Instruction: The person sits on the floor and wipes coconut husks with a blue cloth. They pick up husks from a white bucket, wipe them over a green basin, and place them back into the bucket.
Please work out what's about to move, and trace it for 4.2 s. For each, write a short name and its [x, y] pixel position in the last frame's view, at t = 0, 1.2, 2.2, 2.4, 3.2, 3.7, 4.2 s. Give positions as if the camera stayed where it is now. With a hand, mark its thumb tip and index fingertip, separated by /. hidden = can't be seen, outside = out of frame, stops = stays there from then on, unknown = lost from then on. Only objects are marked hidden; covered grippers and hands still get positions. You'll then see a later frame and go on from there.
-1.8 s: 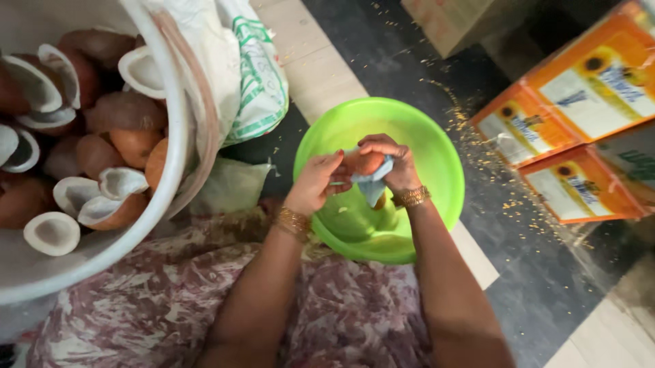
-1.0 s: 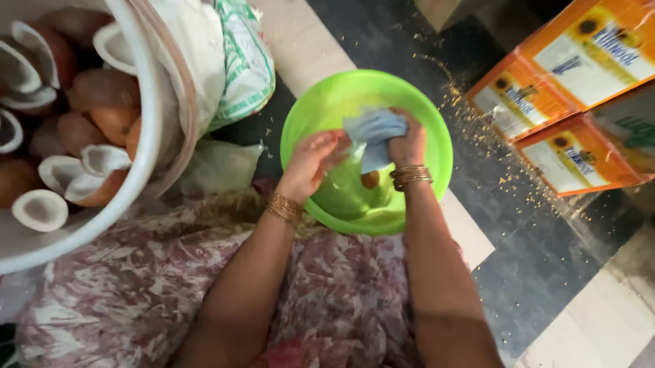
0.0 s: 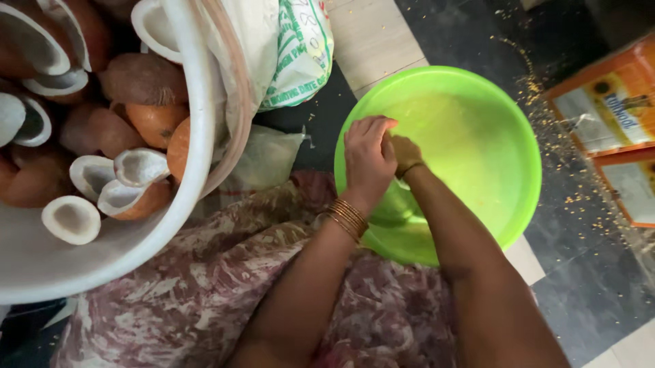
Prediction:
blue cloth: hidden [418, 119] [396, 169] [387, 174] [403, 150] [397, 168] [450, 137]
small brown coconut half: hidden hidden hidden hidden hidden [369, 168] [388, 136]
left hand: [384, 136]/[393, 123] [413, 160]/[416, 160] [400, 126]/[408, 132] [411, 126]/[398, 137] [384, 110]/[410, 130] [413, 125]/[413, 139] [395, 125]/[405, 118]
right hand: [380, 151]/[384, 142] [421, 138]/[421, 131] [384, 191]/[382, 163] [396, 192]/[384, 174] [386, 187]/[385, 162] [379, 185]/[393, 168] [439, 153]/[454, 138]

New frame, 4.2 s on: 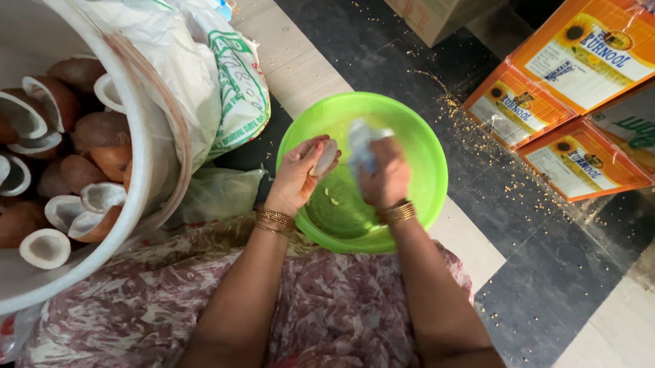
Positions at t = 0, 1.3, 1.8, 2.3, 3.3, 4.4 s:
blue cloth: [363, 146] hidden [341, 169] [369, 166] [366, 164] [322, 205]
small brown coconut half: [324, 158] [105, 199] stops
orange-brown coconut half: hidden hidden hidden [341, 177] [350, 167] hidden
left hand: [318, 146]/[327, 139] [341, 156]/[335, 138] [325, 157]/[319, 147] [339, 179]/[340, 165] [337, 179]/[340, 166] [311, 160]/[312, 151]
right hand: [359, 161]/[366, 147] [369, 207]/[372, 201] [327, 170]/[333, 143] [375, 156]/[375, 151] [362, 151]/[365, 151] [316, 192]/[308, 170]

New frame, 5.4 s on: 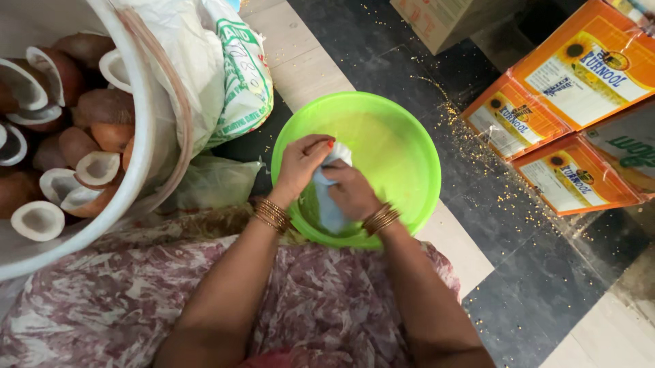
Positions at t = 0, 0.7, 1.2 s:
blue cloth: [332, 189] [368, 169] [334, 176]
orange-brown coconut half: hidden [190, 105] [47, 187]
left hand: [327, 142]/[331, 140] [191, 122]/[152, 92] [8, 279]/outside
right hand: [332, 190]/[319, 178] [370, 172]/[367, 160] [330, 183]/[338, 167]

